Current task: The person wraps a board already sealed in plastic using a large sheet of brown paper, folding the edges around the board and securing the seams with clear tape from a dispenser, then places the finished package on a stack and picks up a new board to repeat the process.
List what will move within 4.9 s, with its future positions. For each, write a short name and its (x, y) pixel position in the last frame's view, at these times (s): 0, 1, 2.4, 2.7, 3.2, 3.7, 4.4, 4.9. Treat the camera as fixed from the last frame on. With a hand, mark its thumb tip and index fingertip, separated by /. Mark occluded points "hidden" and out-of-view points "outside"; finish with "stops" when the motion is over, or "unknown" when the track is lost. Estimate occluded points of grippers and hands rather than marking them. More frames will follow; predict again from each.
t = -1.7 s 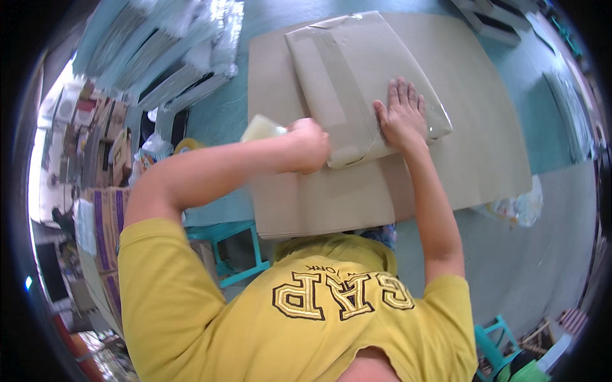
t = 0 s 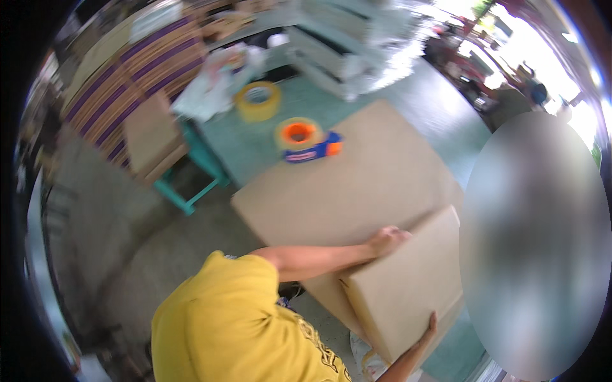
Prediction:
taped brown paper package: (409, 285) (122, 118) (145, 139) stops
black boards sealed in clear plastic: (490, 364) (490, 364) (490, 364) (490, 364) (490, 364) (490, 364) (483, 363) outside
left hand: (407, 244)/(408, 230) (121, 138)/(116, 140) (227, 278)/(227, 273) (300, 304)/(300, 296) (407, 381)/(409, 376) (437, 375)/(429, 373) (481, 348)/(469, 337) outside/(426, 375)
right hand: (433, 313)/(421, 307) (170, 117)/(183, 118) (263, 255)/(265, 259) (355, 336)/(348, 333) outside outside outside outside

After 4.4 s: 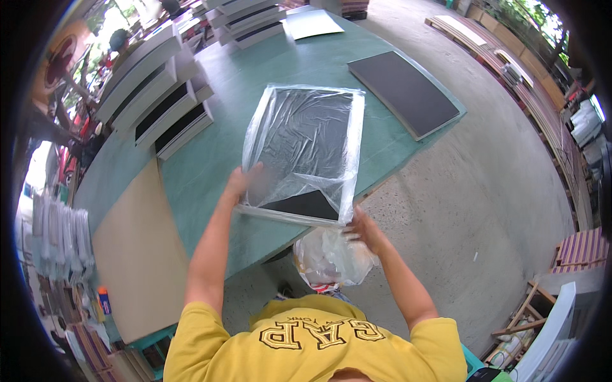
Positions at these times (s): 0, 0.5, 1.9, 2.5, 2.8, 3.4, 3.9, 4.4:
black boards sealed in clear plastic: (304, 153) (309, 215) (90, 280) (80, 295) (75, 300) (97, 267) (122, 266) (127, 267)
large brown paper sheet: (139, 258) (139, 258) (139, 258) (139, 258) (139, 258) (139, 258) (139, 258) (197, 260)
left hand: (268, 163)/(261, 174) (284, 244)/(282, 254) (75, 317)/(63, 293) (68, 301)/(63, 288) (64, 305)/(63, 287) (105, 292)/(114, 289) (113, 267)/(124, 274) (113, 271)/(126, 280)
right hand: (361, 202)/(350, 210) (353, 246)/(350, 246) (105, 266)/(104, 240) (84, 279)/(88, 249) (88, 294)/(88, 262) (135, 280)/(137, 267) (131, 253)/(156, 253) (235, 280)/(248, 275)

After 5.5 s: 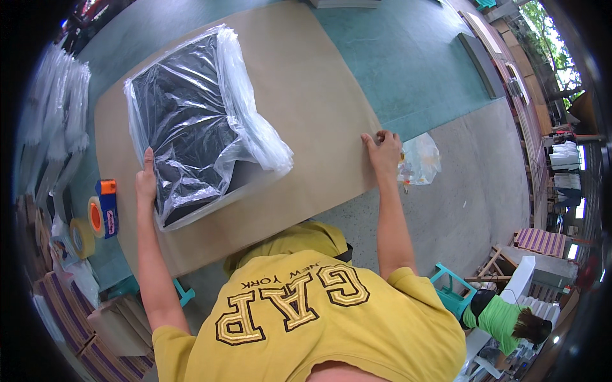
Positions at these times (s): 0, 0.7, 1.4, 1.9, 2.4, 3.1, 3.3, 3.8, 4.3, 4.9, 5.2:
blue and orange tape dispenser: (103, 210) (103, 210) (103, 210) (103, 210) (103, 210) (93, 257) (100, 249) (91, 226) stops
black boards sealed in clear plastic: (196, 129) (198, 131) (166, 151) (164, 152) (167, 153) (176, 145) (176, 145) (176, 145) (176, 145) hidden hidden
large brown paper sheet: (301, 124) (291, 118) (189, 131) (194, 134) (187, 138) (185, 142) (190, 136) (193, 144) (153, 166) (171, 144) (182, 133)
left hand: (147, 152)/(153, 175) (153, 149)/(154, 176) (162, 124)/(147, 128) (167, 127)/(148, 130) (168, 127)/(146, 132) (120, 234)/(97, 225) (121, 256)/(97, 242) (127, 238)/(122, 238) (127, 235)/(124, 237) (175, 110)/(176, 119) (208, 125)/(203, 138)
right hand: (365, 137)/(379, 136) (347, 65)/(350, 68) (174, 153)/(184, 150) (229, 49)/(250, 59) (253, 130)/(274, 119) (220, 91)/(226, 71) (224, 88)/(231, 68) (223, 88)/(229, 69) (226, 92)/(234, 72) (210, 107)/(212, 84) (207, 114)/(199, 95)

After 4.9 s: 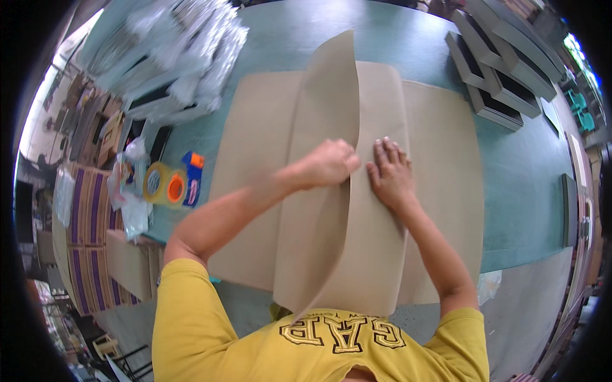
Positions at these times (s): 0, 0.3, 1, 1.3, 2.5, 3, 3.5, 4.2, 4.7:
blue and orange tape dispenser: (184, 182) (184, 182) (224, 135) (361, 92) (387, 109) (370, 108) (380, 140) (377, 161) (341, 331)
large brown paper sheet: (342, 191) (349, 181) (344, 186) (352, 183) (348, 157) (348, 157) (344, 162) (352, 186) (356, 201)
left hand: (355, 158)/(346, 163) (365, 181)/(351, 188) (220, 135)/(214, 118) (348, 95)/(340, 76) (390, 130)/(378, 102) (381, 115)/(353, 92) (393, 129)/(372, 126) (396, 139)/(372, 136) (360, 315)/(346, 315)
right hand: (372, 165)/(381, 143) (367, 170)/(367, 148) (369, 168)/(365, 156) (367, 169)/(364, 160) (378, 69)/(381, 77) (358, 75)/(360, 76) (370, 79)/(370, 69) (334, 103)/(344, 85) (329, 107)/(351, 75)

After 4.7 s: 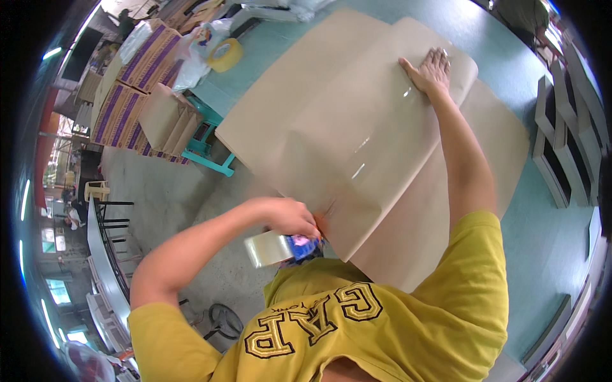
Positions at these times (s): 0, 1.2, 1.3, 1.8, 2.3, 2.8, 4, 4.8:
blue and orange tape dispenser: (287, 246) (241, 89) stops
large brown paper sheet: (378, 138) (355, 133) (354, 135) (360, 135) (371, 131) (366, 136) (362, 130) (353, 127)
left hand: (314, 245)/(304, 242) (328, 280)/(338, 249) (356, 267)/(361, 241) (334, 200)/(338, 189) (271, 232)/(279, 235) (374, 127)/(377, 117) (313, 133)/(318, 153) (341, 157)/(354, 139)
right hand: (400, 60)/(434, 48) (392, 125)/(418, 114) (389, 124)/(416, 113) (400, 208)/(399, 205) (319, 218)/(336, 200) (332, 188)/(346, 187) (398, 199)/(379, 207) (379, 184)/(398, 165)

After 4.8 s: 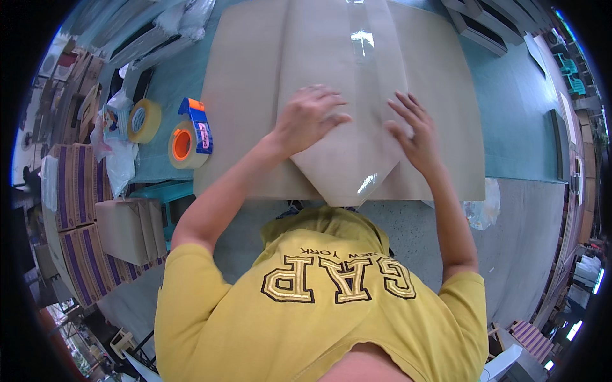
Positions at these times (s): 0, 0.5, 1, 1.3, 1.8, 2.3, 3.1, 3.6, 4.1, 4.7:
blue and orange tape dispenser: (190, 136) (190, 136) (190, 136) (190, 136) (190, 136) (190, 136) (324, 103) (334, 111) (323, 111) (244, 109)
large brown paper sheet: (342, 91) (343, 85) (339, 81) (341, 87) (342, 74) (342, 75) (348, 56) (354, 68) (348, 70) (344, 68)
left hand: (344, 125)/(340, 103) (301, 149)/(318, 138) (316, 186)/(320, 168) (331, 179)/(336, 172) (331, 144)/(332, 140) (330, 129)/(325, 122) (296, 100)/(331, 94) (313, 115)/(333, 100) (332, 107)/(339, 98) (246, 120)/(260, 100)
right hand: (388, 125)/(391, 100) (346, 152)/(329, 110) (340, 152)/(319, 111) (342, 145)/(321, 111) (367, 145)/(358, 135) (342, 114)/(344, 123) (370, 89)/(340, 88) (384, 98)/(374, 101) (405, 118)/(426, 104) (364, 92)/(387, 79)

